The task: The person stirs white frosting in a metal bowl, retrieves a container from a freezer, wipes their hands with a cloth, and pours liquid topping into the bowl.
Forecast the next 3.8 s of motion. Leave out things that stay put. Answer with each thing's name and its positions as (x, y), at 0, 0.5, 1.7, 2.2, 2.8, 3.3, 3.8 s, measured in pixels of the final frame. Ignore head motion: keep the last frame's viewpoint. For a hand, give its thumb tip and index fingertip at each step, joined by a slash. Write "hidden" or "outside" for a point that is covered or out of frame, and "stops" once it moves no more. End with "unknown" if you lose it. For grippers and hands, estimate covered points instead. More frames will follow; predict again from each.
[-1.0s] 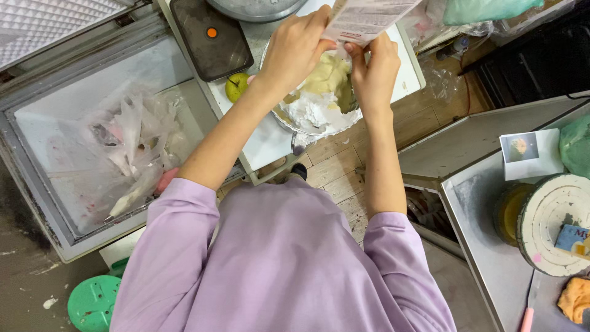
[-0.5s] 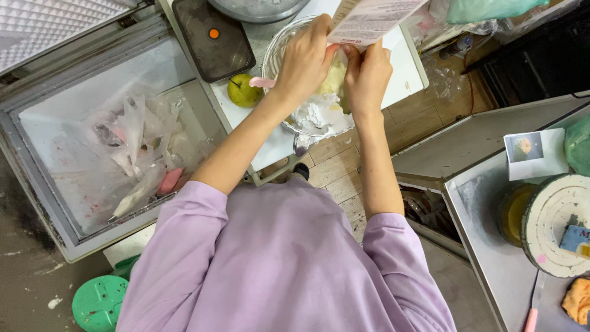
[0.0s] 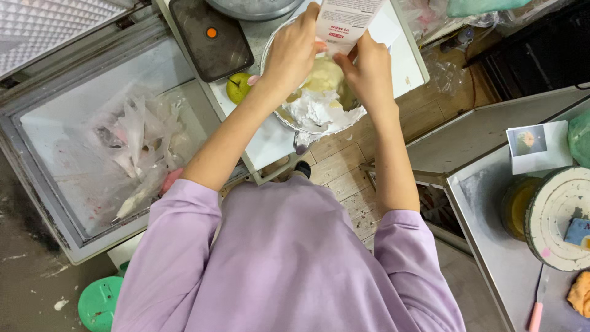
flattened white cream carton: (347, 22) (356, 23) (490, 11) (539, 94) outside outside outside
left hand: (321, 46)/(316, 6) (321, 47)/(317, 16) (300, 147)/(298, 143) (393, 177)/(401, 173) (580, 162)/(589, 155) outside (531, 141)/(531, 128)
right hand: (335, 54)/(347, 35) (338, 52)/(348, 33) (499, 14)/(503, 3) (542, 129)/(543, 120) outside outside outside

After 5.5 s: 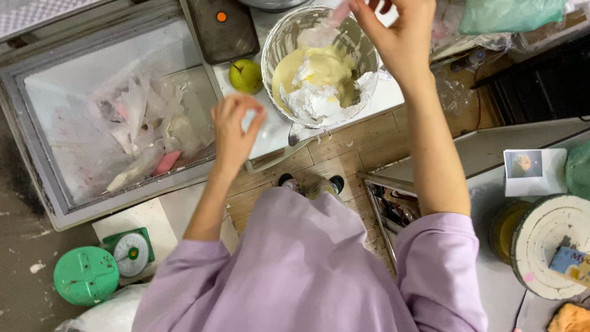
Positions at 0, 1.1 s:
left hand: (265, 112)/(258, 109) (301, 128)/(283, 119)

